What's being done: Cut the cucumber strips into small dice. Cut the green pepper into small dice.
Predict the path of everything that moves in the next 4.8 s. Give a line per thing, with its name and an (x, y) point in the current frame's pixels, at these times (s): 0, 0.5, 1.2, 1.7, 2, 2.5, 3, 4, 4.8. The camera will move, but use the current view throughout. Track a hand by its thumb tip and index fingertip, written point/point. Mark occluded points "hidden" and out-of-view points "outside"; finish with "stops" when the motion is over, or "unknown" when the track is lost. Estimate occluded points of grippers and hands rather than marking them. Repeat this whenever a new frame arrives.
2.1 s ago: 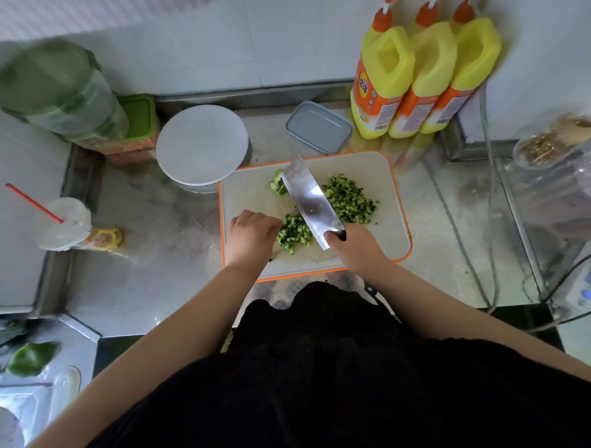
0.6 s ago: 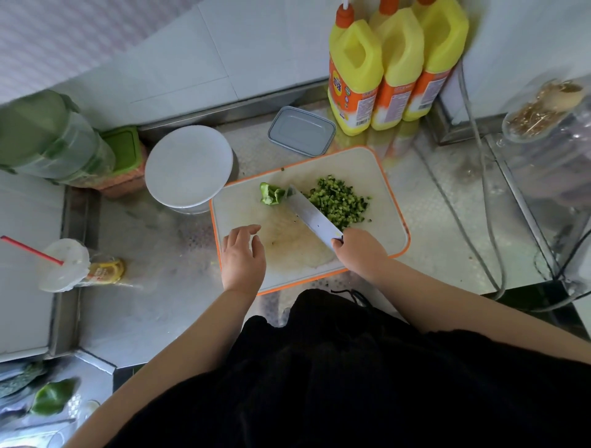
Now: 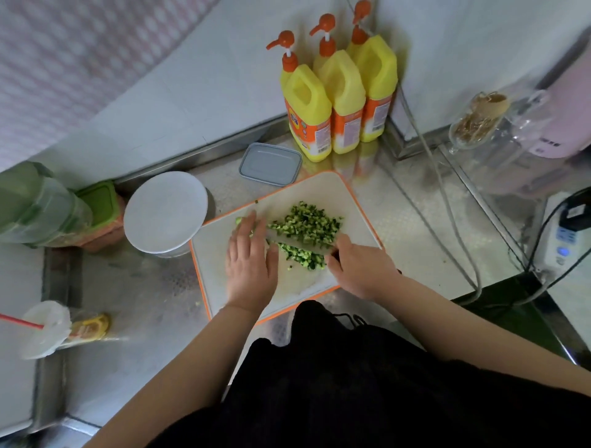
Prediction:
steel cleaver with black handle: (303, 245) (314, 245) (347, 233) (344, 223) (335, 217) (321, 214) (296, 213) (255, 263) (250, 270)
pile of diced cucumber: (307, 233) (312, 225) (307, 247) (307, 241) (308, 236) (304, 234) stops
green pepper piece: (242, 224) (242, 224) (242, 224) (242, 224) (242, 224) (245, 223) (248, 221) (247, 285) (253, 281)
left hand: (271, 243)/(260, 217) (325, 248)/(329, 225) (294, 220)/(292, 210) (299, 231)/(295, 218) (297, 234)/(286, 209) (261, 225)/(260, 206) (254, 232)/(245, 212) (246, 289)/(248, 287) (255, 284)/(255, 285)
right hand: (328, 252)/(341, 245) (336, 261)/(349, 246) (373, 258)/(389, 253) (370, 254)/(386, 248) (362, 248)/(374, 243) (350, 240)/(357, 238) (320, 237)/(331, 232) (281, 278)/(289, 278) (281, 280)/(289, 281)

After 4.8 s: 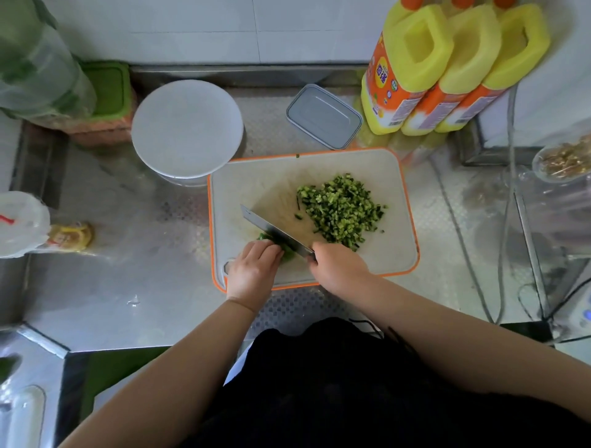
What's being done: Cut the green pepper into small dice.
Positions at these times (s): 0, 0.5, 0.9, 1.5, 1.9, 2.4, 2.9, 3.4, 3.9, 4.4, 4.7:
steel cleaver with black handle: (278, 234) (276, 237) (267, 232) (272, 223) (275, 239) (265, 232) (271, 229) (269, 239) (275, 227) (270, 240) (267, 237)

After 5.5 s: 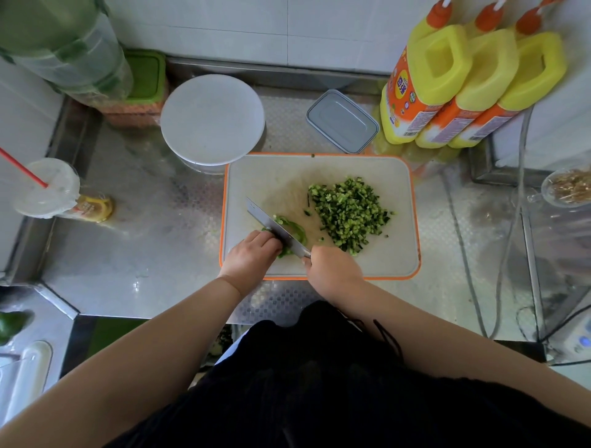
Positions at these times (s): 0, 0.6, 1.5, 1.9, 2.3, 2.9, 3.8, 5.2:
steel cleaver with black handle: (278, 230) (272, 230) (277, 224) (274, 233) (264, 226) (273, 234) stops
right hand: (306, 254)/(314, 260) (311, 260)/(308, 262) (302, 251)/(309, 259) (309, 259)/(310, 261) (307, 255)/(303, 254) (304, 262)/(309, 265) stops

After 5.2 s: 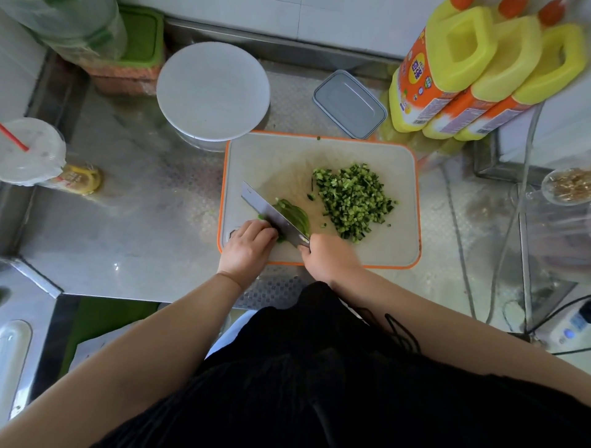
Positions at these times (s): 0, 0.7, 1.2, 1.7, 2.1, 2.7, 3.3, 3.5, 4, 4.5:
steel cleaver with black handle: (274, 216) (260, 211) (277, 205) (267, 224) (262, 227) (336, 185) (329, 192) (328, 194) (327, 194) (338, 187)
green pepper piece: (289, 219) (286, 217) (293, 218) (294, 220) (297, 222) (301, 228) (304, 230) (304, 227) (290, 219) (304, 205)
left hand: (272, 234)/(272, 232) (267, 236)/(270, 233) (275, 228)/(273, 230) (281, 223)/(272, 227) (286, 214)/(276, 222) (274, 239)/(300, 207) (265, 244)/(286, 220) (281, 235)/(291, 210) (300, 229)/(276, 206) (309, 204)/(305, 201)
right hand: (301, 243)/(310, 248) (292, 240)/(297, 239) (303, 237)/(314, 236) (300, 248)/(307, 239) (299, 249)/(305, 241) (348, 222)/(361, 229) (344, 229)/(356, 233) (343, 229)/(355, 234) (342, 229)/(353, 235) (352, 228)/(363, 234)

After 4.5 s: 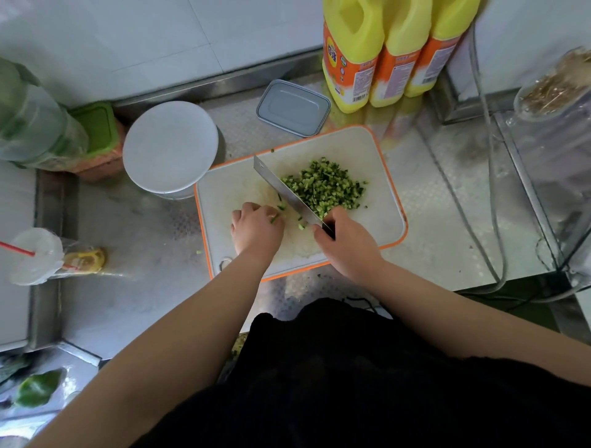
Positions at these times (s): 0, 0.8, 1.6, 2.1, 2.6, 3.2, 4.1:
steel cleaver with black handle: (287, 193) (280, 208) (274, 216) (260, 221) (265, 205) (252, 218) (249, 222)
green pepper piece: (274, 217) (264, 240) (262, 232) (262, 241) (263, 236) (266, 224) (267, 223)
left hand: (277, 215)/(276, 212) (262, 215)/(263, 214) (270, 233)/(253, 226) (263, 236)/(260, 236) (262, 236)/(260, 235) (262, 237)/(261, 237) (262, 240)/(263, 240)
right hand: (314, 225)/(328, 227) (309, 236)/(322, 238) (302, 239)/(316, 249) (296, 241)/(301, 246) (291, 229)/(302, 239) (290, 240)/(292, 242) (292, 244)/(290, 246)

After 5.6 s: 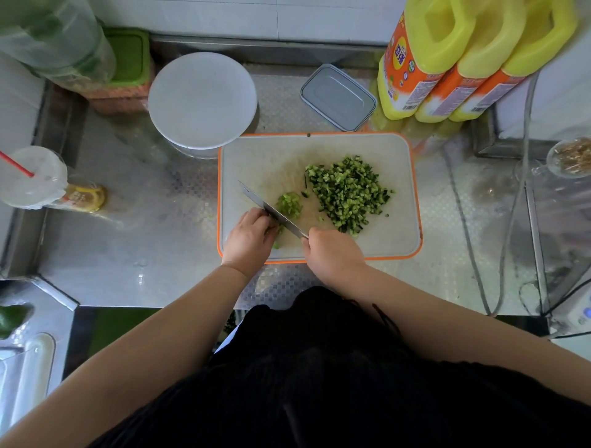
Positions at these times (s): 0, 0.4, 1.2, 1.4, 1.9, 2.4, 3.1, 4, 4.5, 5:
steel cleaver with black handle: (273, 212) (273, 203) (268, 213) (282, 201) (266, 218) (273, 208) (271, 206) (266, 206) (261, 225) (264, 209)
left hand: (273, 228)/(270, 228) (275, 226)/(273, 229) (272, 229)/(270, 231) (272, 228)/(271, 231) (271, 235)/(268, 234) (267, 237)/(266, 237) (266, 238)/(266, 240) (265, 241)/(263, 240) (270, 247)/(265, 246) (264, 241)/(264, 242)
right hand: (308, 237)/(313, 245) (302, 232)/(308, 238) (302, 238)/(305, 242) (303, 229)/(312, 240) (309, 246)/(307, 249) (301, 232)/(314, 241) (293, 234)/(304, 244) (291, 234)/(301, 244) (292, 243)/(303, 249) (289, 235)/(301, 243)

